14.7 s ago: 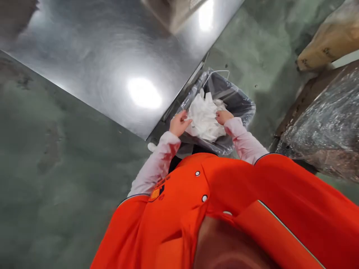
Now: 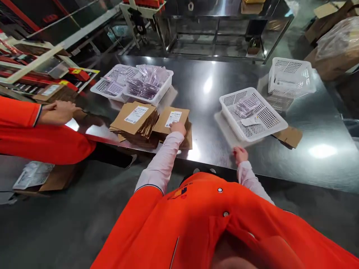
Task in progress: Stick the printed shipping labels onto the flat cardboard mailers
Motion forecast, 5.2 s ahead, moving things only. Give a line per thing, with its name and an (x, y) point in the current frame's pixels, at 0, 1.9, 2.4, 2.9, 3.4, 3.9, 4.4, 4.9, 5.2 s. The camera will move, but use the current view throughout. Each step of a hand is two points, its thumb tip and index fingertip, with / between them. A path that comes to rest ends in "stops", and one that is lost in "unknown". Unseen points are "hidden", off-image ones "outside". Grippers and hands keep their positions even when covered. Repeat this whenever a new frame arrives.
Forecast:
small brown cardboard box: (171, 120) (209, 156) (206, 154) (219, 139) (209, 133) (209, 131) (210, 131) (213, 130) (209, 126)
clear packet with lilac card: hidden hidden hidden hidden hidden (150, 78) (189, 100) (213, 127) (210, 126)
left hand: (184, 128)/(179, 125) (205, 154)/(204, 156) (210, 147)/(210, 144) (215, 153)/(221, 152) (169, 95)/(171, 98) (154, 74)/(148, 71) (187, 92)/(187, 89) (210, 129)/(214, 125) (211, 129)/(208, 128)
right hand: (234, 146)/(236, 145) (212, 160)/(212, 162) (210, 173)/(213, 170) (223, 131)/(223, 135) (218, 127)/(218, 127) (219, 126)/(219, 125) (219, 123)/(216, 128) (220, 122)/(215, 126) (218, 120)/(216, 124)

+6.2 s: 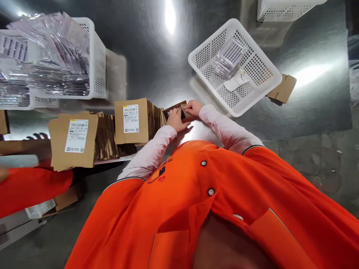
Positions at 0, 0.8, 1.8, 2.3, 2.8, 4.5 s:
clear packet with lilac card: (181, 113) (175, 116) (176, 120) (145, 111) (48, 67) (79, 96)
flat brown cardboard mailer: (73, 140) (73, 140) (73, 140) (73, 140) hidden (195, 145)
left hand: (189, 124)/(181, 110) (187, 129)/(181, 123) (178, 118)/(181, 116) (160, 107)/(158, 106) (78, 63)/(87, 71) unknown

